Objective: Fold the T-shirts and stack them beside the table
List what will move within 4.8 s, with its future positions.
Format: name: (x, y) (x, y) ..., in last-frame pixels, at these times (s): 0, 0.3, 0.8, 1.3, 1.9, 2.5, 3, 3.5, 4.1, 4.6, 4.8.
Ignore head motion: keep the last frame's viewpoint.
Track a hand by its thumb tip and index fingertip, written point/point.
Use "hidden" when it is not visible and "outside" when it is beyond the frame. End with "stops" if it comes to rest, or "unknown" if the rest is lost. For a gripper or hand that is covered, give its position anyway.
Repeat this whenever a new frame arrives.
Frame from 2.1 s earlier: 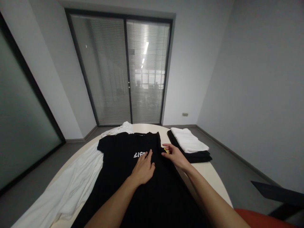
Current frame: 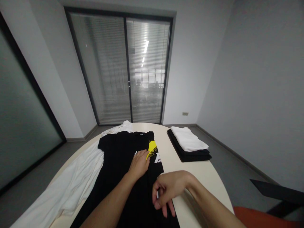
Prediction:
black T-shirt with white and yellow print: (134, 177) (133, 178) (132, 177) (131, 175) (130, 171) (130, 171) (135, 167) (135, 171) (135, 177) stops
left hand: (148, 158)/(150, 153) (149, 158)/(150, 153) (148, 158)/(151, 153) (152, 159)/(150, 152) (150, 159)/(149, 151) (151, 160)/(149, 151) (156, 153)/(154, 146) (160, 193)/(172, 189) outside outside outside
right hand: (158, 217)/(161, 210) outside (153, 178)/(153, 184) (157, 143)/(157, 145) (152, 133)/(153, 134) (152, 136)/(151, 136) (158, 133)/(156, 131) (155, 139)/(154, 138) (155, 156)/(153, 151) stops

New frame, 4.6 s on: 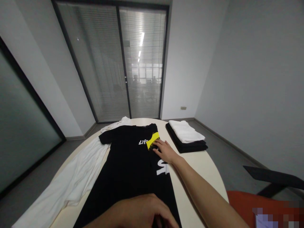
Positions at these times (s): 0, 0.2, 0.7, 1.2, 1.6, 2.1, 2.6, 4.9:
black T-shirt with white and yellow print: (135, 167) (135, 167) (135, 167) (136, 167) (136, 166) (136, 164) (148, 164) (147, 166)
left hand: outside outside outside/(196, 222) (174, 225)/(182, 200) (180, 209)/(175, 210) (179, 207)/(172, 205) (203, 213)/(196, 210) unknown
right hand: (154, 150)/(152, 144) (154, 149)/(151, 144) (148, 149)/(146, 150) (159, 143)/(156, 141) (160, 139)/(157, 137) (159, 138)/(158, 137) (169, 136)/(167, 136) (155, 137)/(156, 137)

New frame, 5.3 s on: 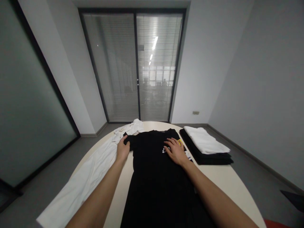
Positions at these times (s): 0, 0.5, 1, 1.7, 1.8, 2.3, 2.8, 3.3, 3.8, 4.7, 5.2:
left hand: (128, 142)/(128, 136) (144, 148)/(146, 138) (137, 152)/(138, 150) (135, 152)/(139, 153) (135, 150)/(138, 150) (135, 153)/(136, 151) (135, 152)/(136, 150) (137, 153)/(137, 150) (136, 152)/(135, 151) (138, 151)/(136, 152) (142, 155)/(141, 152)
right hand: (165, 146)/(164, 143) (165, 147)/(164, 145) (165, 148)/(164, 145) (165, 148)/(164, 146) (165, 149)/(164, 146) (153, 140)/(155, 141) (148, 136)/(149, 136) (144, 136)/(143, 134) (144, 137)/(144, 136) (157, 150)/(160, 142) (155, 152)/(152, 145)

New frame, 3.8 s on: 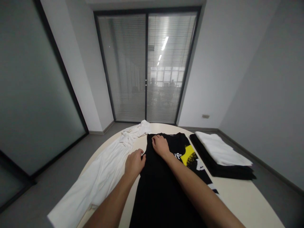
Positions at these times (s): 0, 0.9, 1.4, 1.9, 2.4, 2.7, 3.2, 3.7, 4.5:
black T-shirt with white and yellow print: (169, 179) (169, 182) (169, 183) (171, 184) (176, 182) (178, 182) (183, 183) (184, 182) (182, 177)
left hand: (144, 155)/(143, 154) (147, 155)/(144, 155) (150, 160)/(150, 157) (152, 167)/(151, 164) (154, 169)/(154, 167) (157, 167)/(156, 163) (169, 181)/(179, 178) (177, 203)/(183, 182) (171, 181)/(172, 166)
right hand: (153, 141)/(152, 139) (166, 155)/(170, 147) (164, 158)/(161, 150) (161, 153)/(156, 151) (151, 147)/(154, 141) (155, 144)/(156, 140) (165, 142)/(165, 138) (166, 142)/(166, 136) (159, 137)/(163, 136)

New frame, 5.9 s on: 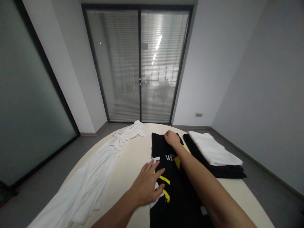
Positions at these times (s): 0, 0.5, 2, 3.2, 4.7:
black T-shirt with white and yellow print: (175, 181) (177, 186) (171, 174) (177, 190) (179, 191)
left hand: (162, 187)/(165, 170) (165, 187)/(165, 172) (159, 198)/(154, 193) outside outside
right hand: (167, 135)/(166, 135) (166, 153)/(168, 147) (165, 142)/(164, 139) (179, 172)/(171, 168) (171, 168)/(169, 168)

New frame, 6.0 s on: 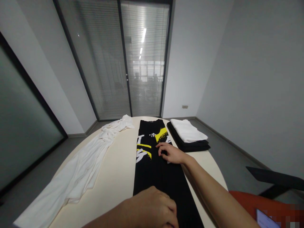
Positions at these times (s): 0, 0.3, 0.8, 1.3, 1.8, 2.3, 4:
black T-shirt with white and yellow print: (159, 163) (159, 163) (159, 163) (159, 164) (159, 163) (160, 164) (157, 169)
left hand: outside outside outside (157, 200)/(160, 203) (161, 217)/(167, 207) outside/(179, 201) outside/(171, 227)
right hand: (163, 156)/(160, 157) (163, 156)/(159, 157) (161, 155)/(158, 156) (152, 148)/(154, 150) (154, 149)/(155, 150) (155, 150)/(154, 143) (155, 149)/(155, 151)

